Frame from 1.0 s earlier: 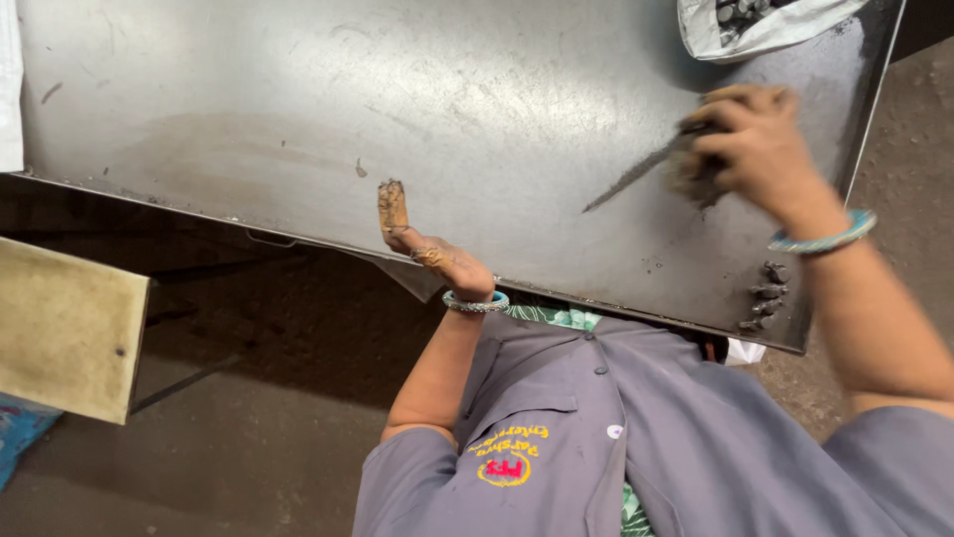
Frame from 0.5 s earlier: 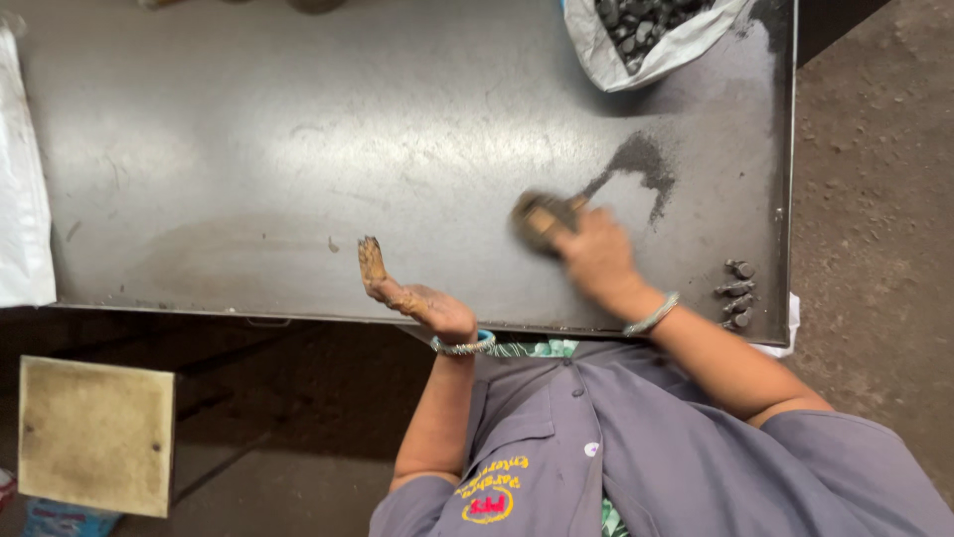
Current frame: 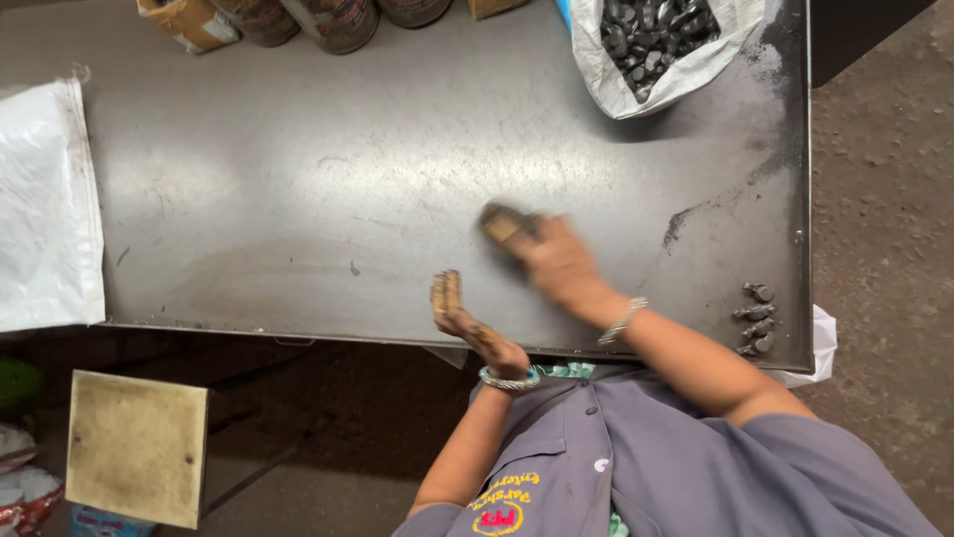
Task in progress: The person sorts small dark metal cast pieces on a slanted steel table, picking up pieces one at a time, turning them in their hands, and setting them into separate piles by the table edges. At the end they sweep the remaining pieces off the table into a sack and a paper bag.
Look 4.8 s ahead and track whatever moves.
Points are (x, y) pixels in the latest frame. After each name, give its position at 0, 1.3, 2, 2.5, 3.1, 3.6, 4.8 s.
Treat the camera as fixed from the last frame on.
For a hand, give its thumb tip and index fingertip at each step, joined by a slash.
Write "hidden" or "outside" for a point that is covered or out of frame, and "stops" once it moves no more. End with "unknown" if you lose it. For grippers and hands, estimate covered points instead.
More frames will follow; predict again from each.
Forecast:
dirty grey-brown wiping rag: (508, 233) (603, 326) (451, 308) (659, 149) (579, 332) (719, 231) (716, 116)
left hand: (470, 325)/(435, 288) (542, 346)/(502, 308) (473, 369)/(427, 336) (444, 366)/(399, 332) (463, 353)/(426, 309) (605, 338)/(587, 281) (621, 350)/(602, 292)
right hand: (537, 245)/(505, 215) (632, 338)/(596, 313) (478, 313)/(439, 294) (650, 168)/(663, 115) (610, 359)/(564, 323) (740, 262)/(729, 217) (720, 111)/(724, 81)

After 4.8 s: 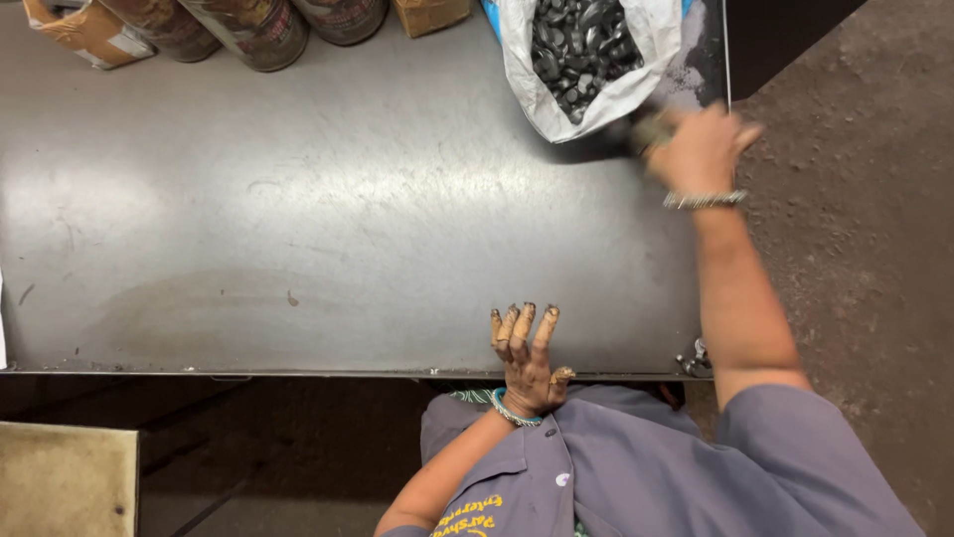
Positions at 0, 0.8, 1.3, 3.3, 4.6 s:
dirty grey-brown wiping rag: (650, 134) (719, 259) (700, 149) hidden outside
left hand: (570, 369)/(551, 310) (571, 371)/(557, 316) (569, 374)/(555, 322) (580, 349)/(568, 295) (455, 331)/(453, 319)
right hand: (654, 130)/(656, 101) (719, 261)/(730, 230) (706, 148)/(714, 130) unknown

